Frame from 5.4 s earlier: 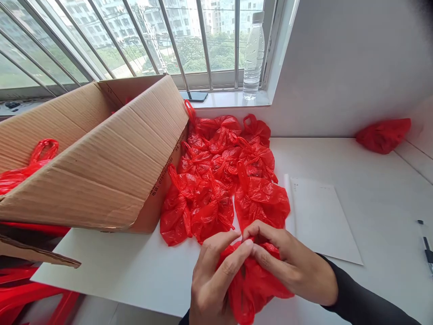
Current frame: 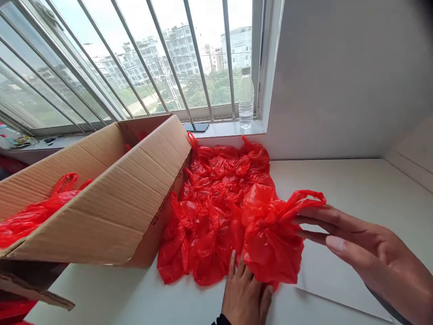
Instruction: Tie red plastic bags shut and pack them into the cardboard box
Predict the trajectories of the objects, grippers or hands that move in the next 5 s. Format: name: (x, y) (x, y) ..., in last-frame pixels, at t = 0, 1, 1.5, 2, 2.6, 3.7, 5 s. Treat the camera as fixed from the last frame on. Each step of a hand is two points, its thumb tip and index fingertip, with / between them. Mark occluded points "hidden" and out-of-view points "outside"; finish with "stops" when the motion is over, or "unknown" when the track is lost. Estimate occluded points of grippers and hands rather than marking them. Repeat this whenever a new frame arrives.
red plastic bag: (272, 237) (249, 293) (262, 297) (265, 300) (259, 289) (253, 298) (251, 321)
left hand: (271, 288)/(274, 264) (249, 295)/(246, 287) (258, 312)/(250, 298) (245, 291)/(247, 290) (221, 289)/(216, 266) (210, 292)/(210, 284) outside/(215, 309)
right hand: (326, 239)/(303, 208) (270, 283)/(259, 284) (300, 267)/(294, 264) (289, 290)/(283, 273) (301, 278)/(283, 253) (305, 281)/(302, 276) outside

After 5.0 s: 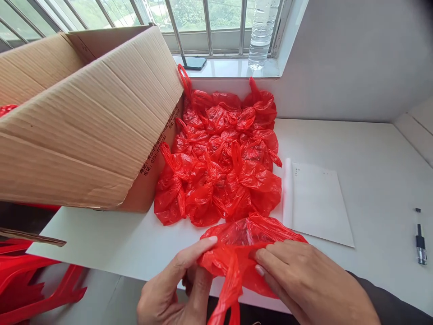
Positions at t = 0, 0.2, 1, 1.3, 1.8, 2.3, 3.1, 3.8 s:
red plastic bag: (247, 253) (242, 256) (240, 256) (235, 255) (231, 258) (230, 258) (243, 256) (241, 254)
left hand: (209, 259)/(211, 246) (224, 274)/(216, 258) (240, 277)/(220, 268) (218, 255)/(208, 259) (201, 253)/(197, 244) (200, 262)/(192, 248) (212, 252)/(207, 240) (212, 249)/(206, 242)
right hand: (265, 266)/(273, 286) (262, 256)/(255, 247) (253, 257)/(243, 256) (254, 248)/(244, 249) (248, 241)/(246, 249) (257, 240)/(253, 252) (284, 241)/(278, 253) (274, 230)/(271, 245)

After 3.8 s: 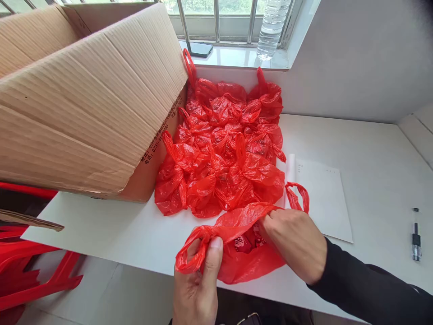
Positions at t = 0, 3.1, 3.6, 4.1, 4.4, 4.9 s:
red plastic bag: (244, 244) (200, 236) (195, 230) (187, 220) (205, 214) (216, 215)
left hand: (216, 238)/(209, 232) (246, 207)/(248, 211) unknown

